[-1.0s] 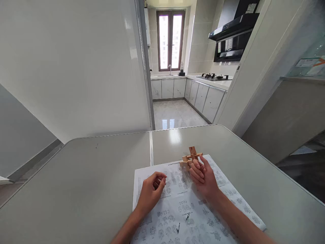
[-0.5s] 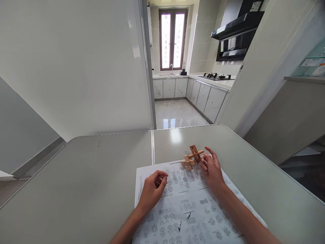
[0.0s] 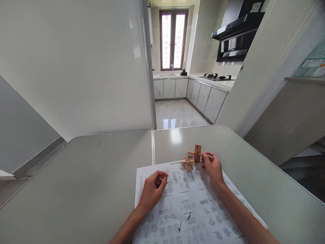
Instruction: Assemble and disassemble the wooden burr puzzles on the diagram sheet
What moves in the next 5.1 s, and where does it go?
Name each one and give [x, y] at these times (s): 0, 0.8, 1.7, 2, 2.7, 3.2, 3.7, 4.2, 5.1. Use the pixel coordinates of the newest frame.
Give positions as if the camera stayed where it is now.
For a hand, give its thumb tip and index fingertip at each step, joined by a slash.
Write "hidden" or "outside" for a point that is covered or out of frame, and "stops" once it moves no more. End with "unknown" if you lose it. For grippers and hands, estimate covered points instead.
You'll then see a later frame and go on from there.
dark wooden cross puzzle: [197, 153] [170, 178] [170, 184] [169, 183] [170, 183] [169, 183] [171, 182] [170, 179] [162, 173]
left hand: [168, 177]/[168, 179] [179, 196]/[167, 166] [180, 198]/[172, 170] [177, 191]/[173, 171] [179, 202]/[172, 170] [179, 200]/[171, 170] [179, 202]/[173, 169] [170, 184]/[175, 175] [159, 169]/[160, 173]
right hand: [202, 152]/[204, 154] [177, 179]/[181, 181] [175, 177]/[173, 181] [176, 178]/[174, 180] [177, 176]/[176, 180] [176, 176]/[177, 180] [172, 186]/[173, 178] [175, 186]/[174, 176] [173, 183]/[172, 181]

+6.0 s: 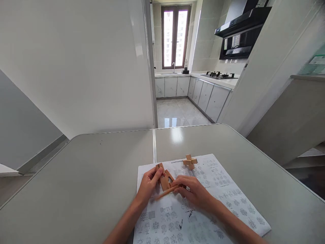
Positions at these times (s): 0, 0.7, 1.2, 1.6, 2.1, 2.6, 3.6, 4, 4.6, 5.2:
small light wooden burr puzzle: [190, 162] [190, 162] [190, 162] [188, 160] [176, 172] [174, 179] [170, 180] stops
wooden slat with closed slot: [167, 192] [175, 171] [156, 166] [143, 162] [145, 166] stops
notched wooden slat: [163, 177] [160, 181] [147, 180] [136, 179] [139, 183] stops
left hand: [162, 167]/[163, 176] [160, 171]/[160, 168] [172, 186]/[174, 179] [158, 174]/[161, 169] [168, 178]/[165, 164] [176, 186]/[174, 173] [179, 193]/[172, 169] [181, 194]/[171, 170] [182, 197]/[173, 172] [180, 194]/[171, 170]
right hand: [174, 188]/[171, 192] [180, 172]/[182, 175] [181, 171]/[180, 174] [185, 166]/[185, 160] [181, 172]/[180, 179] [183, 177]/[182, 182] [176, 184]/[173, 183] [177, 184]/[174, 183] [176, 182]/[175, 180] [181, 178]/[173, 169]

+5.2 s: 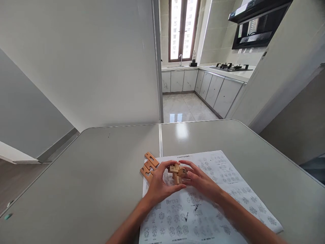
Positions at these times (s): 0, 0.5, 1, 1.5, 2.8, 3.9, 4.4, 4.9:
small light wooden burr puzzle: [177, 173] [179, 174] [174, 168] [175, 168] [182, 177] [179, 180] [158, 162] [157, 161]
left hand: [186, 186]/[177, 164] [187, 189]/[178, 165] [179, 174]/[170, 159] [181, 178]/[171, 159] [185, 189]/[183, 168] [184, 190]/[183, 169] [163, 164]/[156, 153] [162, 162]/[157, 153]
right hand: [188, 172]/[179, 163] [186, 174]/[180, 166] [190, 170]/[183, 165] [181, 180]/[178, 166] [186, 168]/[186, 171] [184, 170]/[181, 171] stops

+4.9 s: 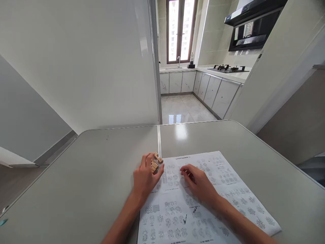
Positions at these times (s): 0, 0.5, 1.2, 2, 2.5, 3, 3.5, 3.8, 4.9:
left hand: [161, 164]/[155, 155] [180, 189]/[180, 192] [180, 189]/[180, 192] [180, 189]/[180, 192] [180, 190]/[180, 193] [180, 189]/[180, 193] [180, 189]/[181, 191] [180, 189]/[181, 192] [163, 172]/[163, 171]

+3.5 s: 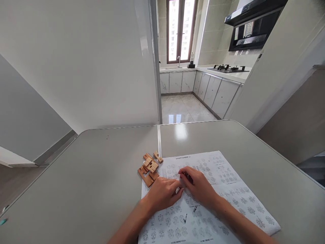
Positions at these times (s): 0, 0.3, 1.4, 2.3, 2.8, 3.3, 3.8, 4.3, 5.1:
small light wooden burr puzzle: [152, 164] [152, 164] [156, 158] [159, 163] [163, 164] [164, 162] [166, 161] stops
wooden slat with closed slot: [147, 157] [147, 157] [147, 157] [152, 161] [154, 163] [151, 162] [148, 158] stops
notched wooden slat: [153, 176] [153, 176] hidden hidden hidden [147, 170] [144, 166] [146, 165] [146, 165]
left hand: [180, 189]/[181, 191] [180, 189]/[181, 191] [163, 172]/[163, 171] [163, 170]/[156, 156] [166, 176]/[159, 153] [156, 172]/[151, 154] [153, 165]/[139, 153] [154, 163]/[147, 153] [155, 163]/[146, 153]

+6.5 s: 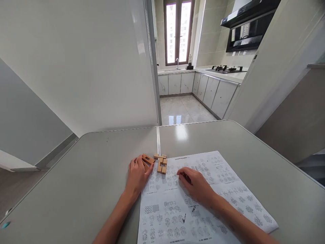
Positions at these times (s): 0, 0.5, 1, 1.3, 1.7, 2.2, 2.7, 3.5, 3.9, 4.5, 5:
wooden slat with closed slot: [148, 159] [150, 161] [155, 160] [173, 177] [183, 181] [187, 176] [184, 175] [182, 170] [181, 161] stops
notched wooden slat: [146, 166] [148, 167] [150, 168] [164, 183] [173, 185] [174, 197] stops
notched wooden slat: hidden hidden hidden [140, 174] [140, 174] [145, 179] [147, 174] [165, 168] [172, 169] stops
left hand: [152, 164]/[145, 155] [155, 166]/[146, 155] [158, 167]/[149, 152] [174, 191]/[170, 165] [177, 206]/[172, 168] [148, 168]/[142, 176] [147, 160]/[143, 172] [165, 173]/[167, 162] [167, 173]/[170, 169] [168, 172]/[171, 172] [169, 172]/[172, 173]
right hand: [181, 175]/[179, 179] [182, 175]/[178, 178] [180, 175]/[178, 178] [178, 175]/[172, 173] [177, 178]/[179, 181] [184, 163]/[183, 172] [186, 163]/[181, 169] [188, 161]/[182, 169] [186, 165]/[179, 160] [184, 170]/[180, 158] [186, 172]/[182, 158]

